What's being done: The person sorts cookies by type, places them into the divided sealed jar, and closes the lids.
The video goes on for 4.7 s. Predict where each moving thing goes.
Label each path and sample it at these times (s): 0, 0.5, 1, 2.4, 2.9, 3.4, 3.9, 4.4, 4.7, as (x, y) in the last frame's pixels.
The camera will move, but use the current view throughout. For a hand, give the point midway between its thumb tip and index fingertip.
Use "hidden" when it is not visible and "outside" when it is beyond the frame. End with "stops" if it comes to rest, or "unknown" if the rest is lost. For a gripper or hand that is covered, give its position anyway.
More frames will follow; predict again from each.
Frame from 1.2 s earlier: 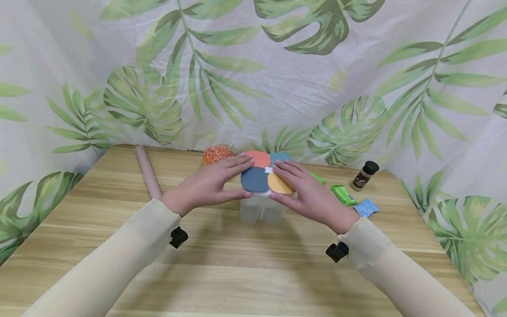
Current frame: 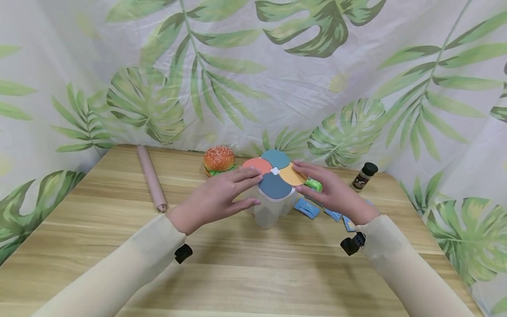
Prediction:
left hand: (251, 191) (258, 188) (261, 188) (260, 188) (261, 187) (261, 187) (263, 184) (259, 175) (259, 173)
right hand: (285, 178) (277, 190) (274, 193) (275, 192) (276, 191) (276, 189) (275, 183) (277, 172) (278, 165)

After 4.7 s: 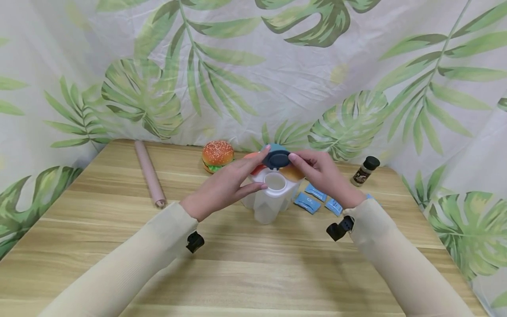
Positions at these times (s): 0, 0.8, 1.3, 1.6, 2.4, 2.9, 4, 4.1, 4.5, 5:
blue cookie packet: (315, 192) (315, 192) (315, 192) (315, 192) (314, 190) (314, 191) (324, 175) (325, 169) (319, 159) (288, 167)
right hand: (277, 160) (277, 156) (288, 156) (302, 165) (303, 188) (302, 188) (313, 169) (315, 164) (313, 155) (287, 166)

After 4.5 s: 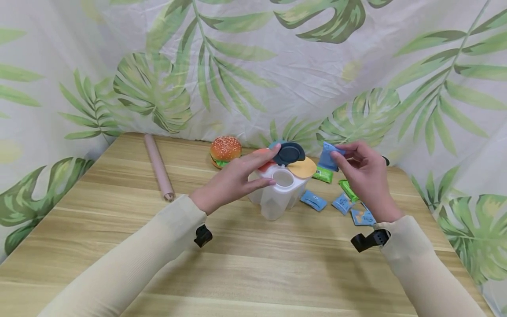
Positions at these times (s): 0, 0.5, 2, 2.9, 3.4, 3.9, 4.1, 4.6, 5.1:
blue cookie packet: (330, 157) (298, 164) (280, 180) (274, 205) stops
right hand: (322, 152) (296, 163) (277, 184) (278, 186) (313, 175) (303, 194) (301, 195) (302, 195) (307, 197)

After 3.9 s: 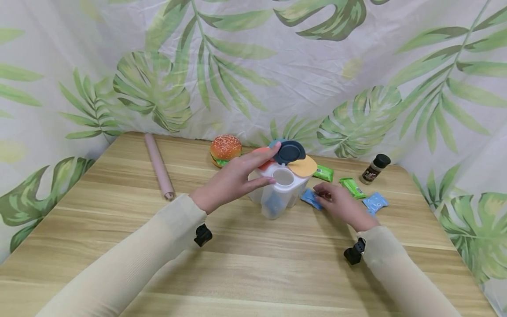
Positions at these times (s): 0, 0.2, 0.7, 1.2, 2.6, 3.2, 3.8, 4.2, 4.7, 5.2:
blue cookie packet: (312, 199) (311, 198) (315, 201) (320, 204) (321, 162) (288, 170) (282, 175) (280, 178) (277, 193) (275, 200)
right hand: (304, 193) (301, 193) (302, 194) (307, 196) (319, 159) (287, 167) (276, 175) (275, 181) (275, 184) (280, 179)

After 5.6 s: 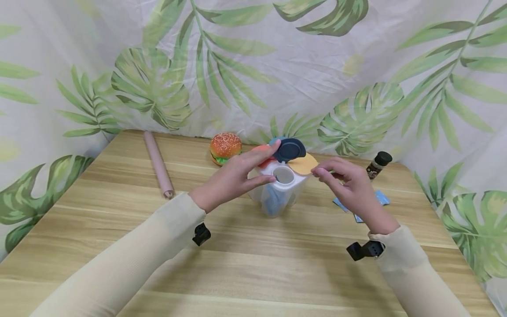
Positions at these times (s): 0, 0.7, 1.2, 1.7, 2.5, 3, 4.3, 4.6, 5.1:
blue cookie packet: (341, 203) (341, 203) (340, 202) (339, 206) (339, 205) (339, 184) (289, 165) (287, 168) (284, 169)
right hand: (306, 174) (333, 192) (331, 197) (328, 200) (328, 196) (329, 175) (284, 164) (281, 167) (276, 167)

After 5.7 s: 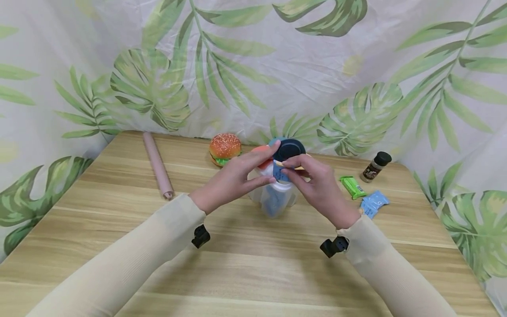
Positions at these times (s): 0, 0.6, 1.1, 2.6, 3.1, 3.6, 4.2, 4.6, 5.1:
blue cookie packet: (376, 201) (376, 201) (376, 201) (376, 201) (376, 201) (376, 201) (376, 199) (382, 201) (387, 199)
right hand: (274, 171) (272, 179) (271, 181) (270, 181) (322, 173) (363, 190) (368, 195) (372, 197) (379, 191)

